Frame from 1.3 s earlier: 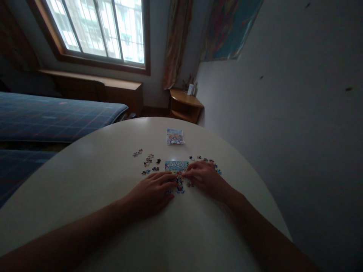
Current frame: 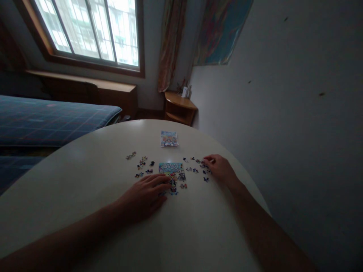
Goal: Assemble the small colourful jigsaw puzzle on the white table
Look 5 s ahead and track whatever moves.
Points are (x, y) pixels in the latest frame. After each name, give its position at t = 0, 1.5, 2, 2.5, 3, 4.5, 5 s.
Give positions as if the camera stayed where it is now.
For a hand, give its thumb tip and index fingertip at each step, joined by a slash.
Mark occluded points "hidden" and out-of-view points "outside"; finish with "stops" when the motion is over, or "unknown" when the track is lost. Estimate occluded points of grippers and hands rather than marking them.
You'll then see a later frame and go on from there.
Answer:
small multicoloured jigsaw piece: (189, 169) (189, 169) (189, 169) (189, 169) (188, 171) (183, 186) (184, 181)
right hand: (204, 161)/(203, 161) (212, 165)/(211, 166) (207, 166)/(208, 166) (200, 166)/(199, 166) (191, 173)/(190, 172) (187, 189)/(187, 188) (188, 183)/(186, 182)

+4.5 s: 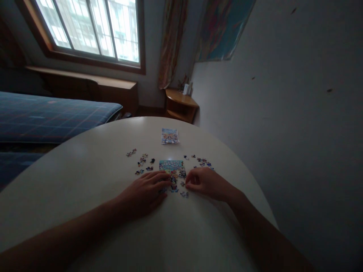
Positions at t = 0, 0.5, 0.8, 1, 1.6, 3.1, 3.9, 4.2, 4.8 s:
left hand: (163, 192)/(174, 185) (163, 192)/(173, 185) (163, 192)/(173, 185) (163, 192)/(173, 185) (164, 192)/(174, 185) (145, 165)/(146, 166) stops
right hand: (188, 186)/(187, 185) (188, 180)/(186, 180) (187, 181)/(184, 182) (187, 183)/(183, 183) (187, 195)/(188, 194) (195, 171)/(196, 172) (208, 175)/(211, 176) (210, 168)/(211, 169) (204, 165)/(202, 164)

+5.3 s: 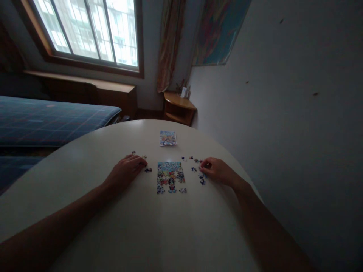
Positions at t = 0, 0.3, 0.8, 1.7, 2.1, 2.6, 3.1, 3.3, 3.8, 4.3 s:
dark blue jigsaw edge piece: (200, 168) (197, 169) (160, 202) (162, 205) stops
left hand: (145, 164)/(146, 166) (146, 164)/(146, 167) (136, 168)/(137, 167) (142, 166)/(144, 165) (145, 166)/(145, 166) (135, 156)/(137, 153) (143, 162)/(144, 163) (140, 164)/(142, 165) (139, 165)/(140, 165) (139, 166)/(138, 166)
right hand: (202, 169)/(202, 169) (198, 170)/(196, 169) (165, 202)/(160, 203) (168, 198)/(164, 200) (195, 164)/(193, 163) (199, 161)/(198, 162) stops

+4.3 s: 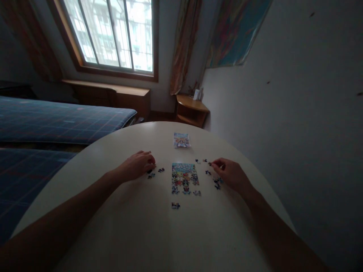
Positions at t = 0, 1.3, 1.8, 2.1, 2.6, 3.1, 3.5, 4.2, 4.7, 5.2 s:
colourful patterned jigsaw piece: (153, 165) (182, 178) (184, 181) (185, 182) (189, 182) (189, 182) (189, 182) (190, 183) (190, 181) (190, 178)
left hand: (154, 166)/(153, 166) (181, 180)/(183, 184) (180, 183)/(179, 188) (180, 198)/(187, 190) stops
right hand: (213, 165)/(212, 166) (185, 179)/(183, 182) (189, 179)/(187, 182) (197, 175)/(195, 177) (193, 180)/(191, 180) (192, 181)/(190, 181) (193, 182)/(191, 182) (192, 186)/(192, 182) (192, 184)/(189, 179) (192, 173)/(189, 172)

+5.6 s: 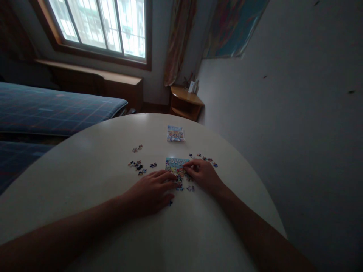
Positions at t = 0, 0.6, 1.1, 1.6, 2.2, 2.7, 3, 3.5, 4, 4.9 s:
right hand: (185, 168)/(183, 167) (185, 168)/(184, 167) (184, 170)/(183, 169) (214, 155)/(213, 154) (206, 160)/(204, 158) (212, 160)/(210, 158) (210, 161)/(210, 159) (208, 165)/(208, 163) (209, 164)/(210, 162) (205, 156)/(204, 158)

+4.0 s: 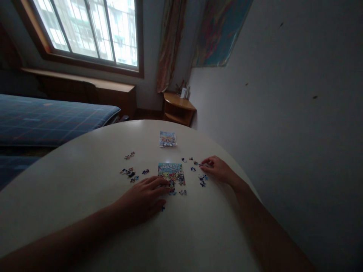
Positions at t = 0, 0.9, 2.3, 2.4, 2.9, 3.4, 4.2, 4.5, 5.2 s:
pink and blue jigsaw piece: (201, 165) (196, 161) (185, 191) (184, 196) (184, 200) stops
right hand: (201, 168)/(202, 165) (197, 159)/(196, 162) (187, 192)/(186, 189) (188, 199)/(187, 195) (187, 203)/(188, 199) (183, 198)/(181, 196) (212, 165)/(211, 165) (205, 169)/(206, 167) (202, 169)/(202, 166)

